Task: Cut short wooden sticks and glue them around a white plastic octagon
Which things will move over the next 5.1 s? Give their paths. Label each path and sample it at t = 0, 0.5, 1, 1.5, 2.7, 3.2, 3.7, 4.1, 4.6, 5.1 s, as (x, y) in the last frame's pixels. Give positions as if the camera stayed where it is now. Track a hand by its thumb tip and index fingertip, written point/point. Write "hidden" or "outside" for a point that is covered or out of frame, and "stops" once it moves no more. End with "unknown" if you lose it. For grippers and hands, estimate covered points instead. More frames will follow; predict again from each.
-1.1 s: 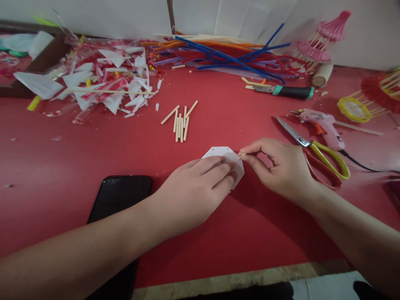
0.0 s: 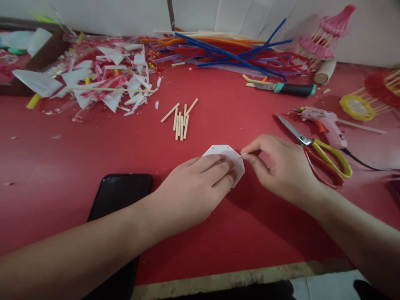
white plastic octagon: (223, 166) (223, 166) (223, 166) (223, 166) (224, 166) (225, 168) (222, 161) (222, 165) (217, 171) (217, 174)
short wooden stick: (242, 155) (242, 156) (243, 155) (253, 145) (242, 155) (253, 142) (255, 155) (266, 158) (255, 157) (253, 157)
left hand: (227, 185)/(236, 174) (227, 184)/(237, 175) (227, 185)/(236, 176) (227, 184)/(237, 176) (228, 185)/(236, 176) (236, 187)/(234, 154) (227, 165)/(229, 151) (235, 171)/(235, 161) (235, 162)/(234, 148) (230, 161)/(233, 149)
right hand: (252, 156)/(248, 160) (252, 156)/(247, 161) (251, 156)/(247, 158) (253, 146)/(254, 144) (245, 156)/(245, 159) (252, 144)/(254, 135) (260, 149)/(246, 145) (252, 166)/(249, 166) (258, 156)/(245, 146) (251, 162)/(266, 157)

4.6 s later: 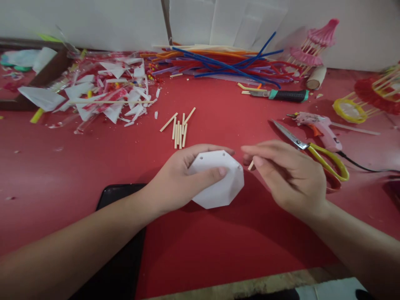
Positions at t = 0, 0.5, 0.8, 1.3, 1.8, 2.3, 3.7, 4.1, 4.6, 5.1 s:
short wooden stick: (252, 164) (250, 164) (250, 165) (242, 172) (243, 172) (245, 170) (251, 147) (248, 149) (243, 155) (240, 157)
left hand: (233, 170)/(232, 155) (229, 168)/(231, 156) (230, 169)/(231, 158) (230, 171)/(231, 161) (231, 170)/(232, 160) (231, 169)/(231, 159) (232, 216)/(241, 209) (231, 194)/(240, 183) (226, 193)/(238, 182) (229, 191)/(240, 181)
right hand: (255, 163)/(242, 154) (249, 169)/(263, 165) (250, 168)/(257, 164) (242, 175)/(244, 182) (241, 175)/(247, 181) (243, 175)/(249, 179) (252, 147)/(251, 136) (249, 149)/(246, 143) (242, 155)/(242, 150) (241, 157)/(240, 154)

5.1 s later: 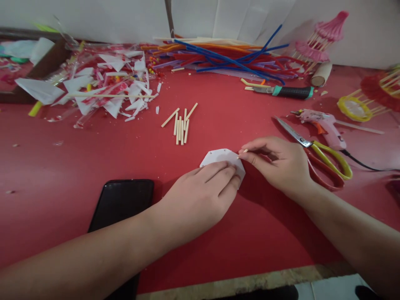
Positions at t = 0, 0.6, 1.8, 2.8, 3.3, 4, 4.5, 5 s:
white plastic octagon: (223, 171) (238, 178) (223, 161) (225, 166) stops
short wooden stick: (242, 154) (248, 147) (252, 147) (246, 152) stops
left hand: (231, 188)/(242, 178) (241, 209)/(245, 206) (226, 190)/(237, 187) (235, 195)/(225, 142) (229, 185)/(225, 141) (232, 187)/(223, 142) stops
right hand: (243, 154)/(242, 151) (247, 148)/(249, 146) (250, 147)/(253, 146) (246, 152)/(246, 149) (244, 152)/(245, 152) stops

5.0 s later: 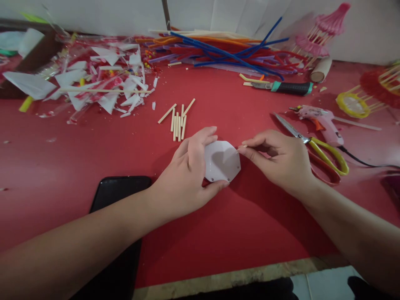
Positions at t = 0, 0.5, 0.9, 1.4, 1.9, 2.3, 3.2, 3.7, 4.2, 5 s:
short wooden stick: (242, 148) (241, 149) (240, 148) (240, 149) (241, 148) (240, 149) (241, 150) (241, 153) (238, 163) (244, 147)
left hand: (228, 184)/(220, 138) (227, 184)/(221, 140) (228, 183)/(222, 138) (228, 182)/(224, 139) (227, 182)/(223, 140) (227, 182)/(222, 140) (227, 183)/(222, 139) (225, 182)/(221, 139) (230, 189)/(224, 142) (223, 184)/(225, 148)
right hand: (242, 149)/(244, 150) (241, 150)/(246, 154) (240, 149)/(246, 153) (240, 151)/(247, 155) (239, 151)/(247, 155) (239, 151)/(244, 153) (240, 153)/(243, 155) (244, 156)/(239, 142) (240, 164)/(233, 164) (245, 147)/(246, 142)

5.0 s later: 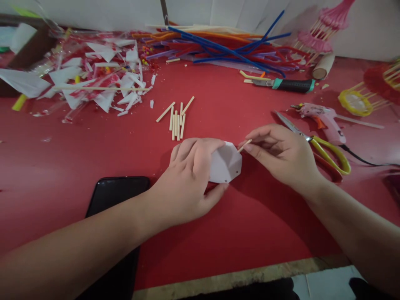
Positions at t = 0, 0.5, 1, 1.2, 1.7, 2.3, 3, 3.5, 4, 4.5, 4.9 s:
short wooden stick: (244, 146) (245, 155) (247, 161) (246, 162) (244, 166) stops
left hand: (223, 183)/(225, 147) (227, 186)/(218, 138) (223, 177)/(224, 134) (226, 182)/(223, 133) (227, 177)/(222, 135) (226, 178)/(223, 135) (219, 176)/(217, 137) stops
right hand: (246, 146)/(247, 141) (245, 158)/(247, 154) (250, 165)/(246, 162) (248, 166)/(243, 164) (247, 169)/(243, 167) (246, 168)/(241, 167) (246, 166)/(242, 167) (247, 170)/(244, 171) stops

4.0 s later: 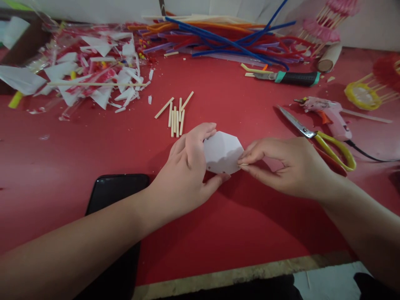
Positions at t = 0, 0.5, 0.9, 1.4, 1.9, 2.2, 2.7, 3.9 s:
short wooden stick: (242, 164) (242, 165) (242, 164) (241, 165) (249, 146) (247, 148) stops
right hand: (247, 166)/(245, 167) (248, 167)/(243, 169) (247, 166)/(244, 169) (246, 166)/(242, 168) (251, 148)/(251, 145) (248, 151)/(246, 148) (248, 150)/(248, 149) (247, 153)/(247, 153)

